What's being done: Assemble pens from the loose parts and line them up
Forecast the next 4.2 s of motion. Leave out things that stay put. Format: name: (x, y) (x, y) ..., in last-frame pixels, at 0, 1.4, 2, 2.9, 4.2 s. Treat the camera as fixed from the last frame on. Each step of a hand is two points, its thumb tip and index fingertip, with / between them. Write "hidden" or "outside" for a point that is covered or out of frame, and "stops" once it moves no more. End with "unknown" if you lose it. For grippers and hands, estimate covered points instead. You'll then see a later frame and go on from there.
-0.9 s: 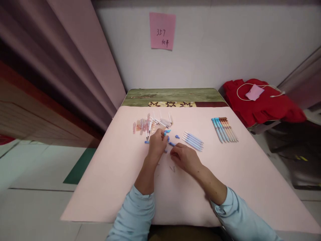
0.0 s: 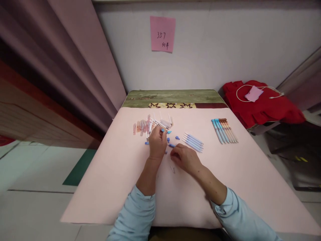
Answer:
light blue pen cap: (162, 131) hidden (174, 136) (178, 137) (179, 140)
left hand: (166, 133)/(165, 135) (173, 137)/(176, 138) (179, 137)/(177, 137) (176, 133)/(175, 135) (177, 135)/(178, 141)
right hand: (174, 156)/(172, 157) (185, 138)/(187, 147) (186, 136)/(184, 137) (182, 140)/(183, 144) (181, 143)/(181, 140)

